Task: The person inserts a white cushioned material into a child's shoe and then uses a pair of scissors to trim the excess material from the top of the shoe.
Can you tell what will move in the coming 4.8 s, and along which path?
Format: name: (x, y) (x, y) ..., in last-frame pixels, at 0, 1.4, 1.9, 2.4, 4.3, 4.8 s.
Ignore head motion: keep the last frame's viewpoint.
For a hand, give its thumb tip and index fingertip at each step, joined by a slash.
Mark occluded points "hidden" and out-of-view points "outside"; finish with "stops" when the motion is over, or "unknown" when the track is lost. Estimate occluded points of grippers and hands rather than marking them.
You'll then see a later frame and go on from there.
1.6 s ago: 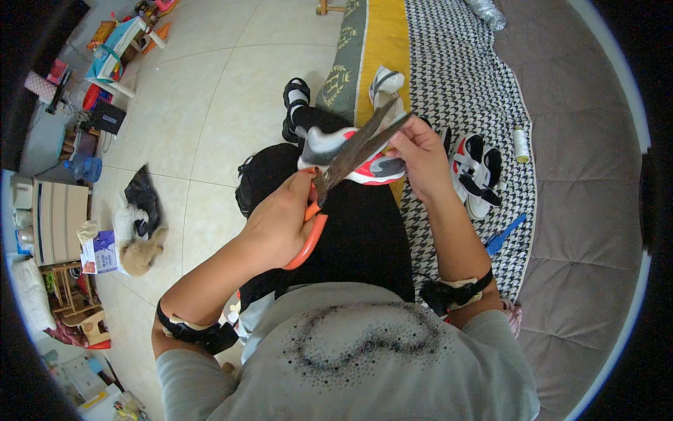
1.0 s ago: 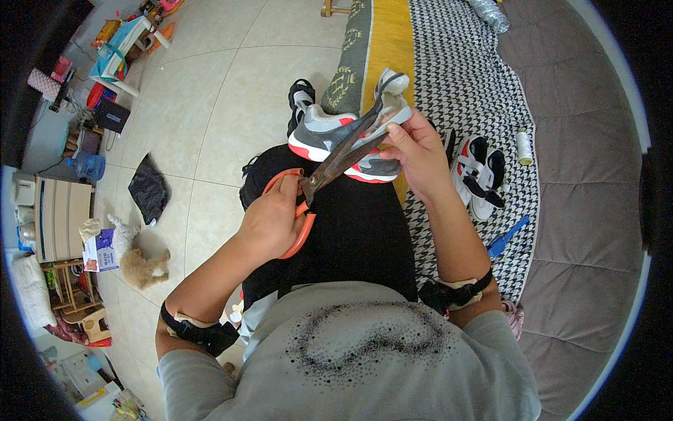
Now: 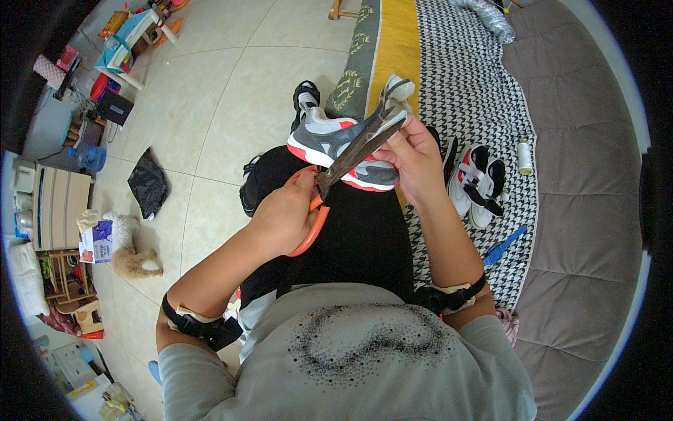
orange-handled scissors: (325, 181) (323, 182) (322, 182) (323, 183) (214, 144) (221, 124)
gray, white and red child's sneaker: (344, 148) (338, 148) (340, 150) hidden (280, 108) (296, 111)
left hand: (315, 208)/(310, 179) (305, 208)/(316, 184) (305, 210)/(316, 185) (309, 210)/(317, 183) (218, 136)/(224, 144) (236, 129)/(249, 128)

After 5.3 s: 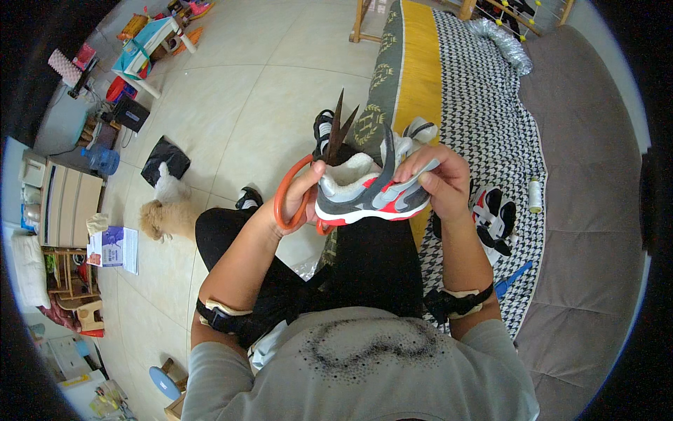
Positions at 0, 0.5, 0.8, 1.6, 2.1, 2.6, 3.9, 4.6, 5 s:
orange-handled scissors: (328, 160) (315, 153) (317, 156) (320, 147) (349, 131) (359, 128) (346, 138) (346, 149) (338, 153)
gray, white and red child's sneaker: (371, 193) (369, 160) (368, 151) (375, 149) (398, 137) (407, 128) (398, 126) (394, 123) (389, 116)
left hand: (318, 161)/(345, 175) (348, 184)/(332, 164) (352, 188)/(326, 161) (355, 164)/(330, 164) (377, 151)/(355, 150) (401, 152)/(366, 149) (382, 164)/(352, 138) (382, 175)/(342, 136) (380, 173)/(328, 130)
right hand: (423, 174)/(416, 172) (423, 175)/(426, 169) (401, 165)/(417, 153) (405, 127)/(403, 113) (415, 98)/(411, 98) (430, 88)/(425, 89) (437, 88)/(438, 88) (439, 95)/(437, 88) (405, 153)/(414, 144)

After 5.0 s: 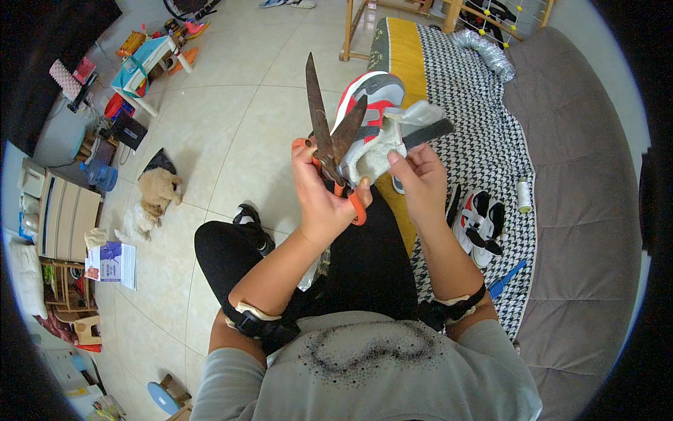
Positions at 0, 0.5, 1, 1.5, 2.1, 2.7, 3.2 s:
orange-handled scissors: (328, 160) (305, 153) (314, 165) (312, 162) (410, 204) (345, 192) (333, 194)
gray, white and red child's sneaker: (373, 126) (361, 125) (357, 128) (362, 135) (461, 162) (385, 124) (378, 125)
left hand: (366, 177)/(319, 140) (354, 172)/(314, 143) (351, 171)/(308, 149) (355, 174)/(318, 149) (402, 218)/(409, 192) (332, 219)/(328, 185) (317, 220)/(316, 187)
right hand: (389, 158)/(397, 151) (391, 147)/(395, 148) (386, 145)/(391, 140) (394, 152)/(399, 141) (478, 180)/(484, 172) (413, 144)/(410, 137) (409, 146)/(406, 135)

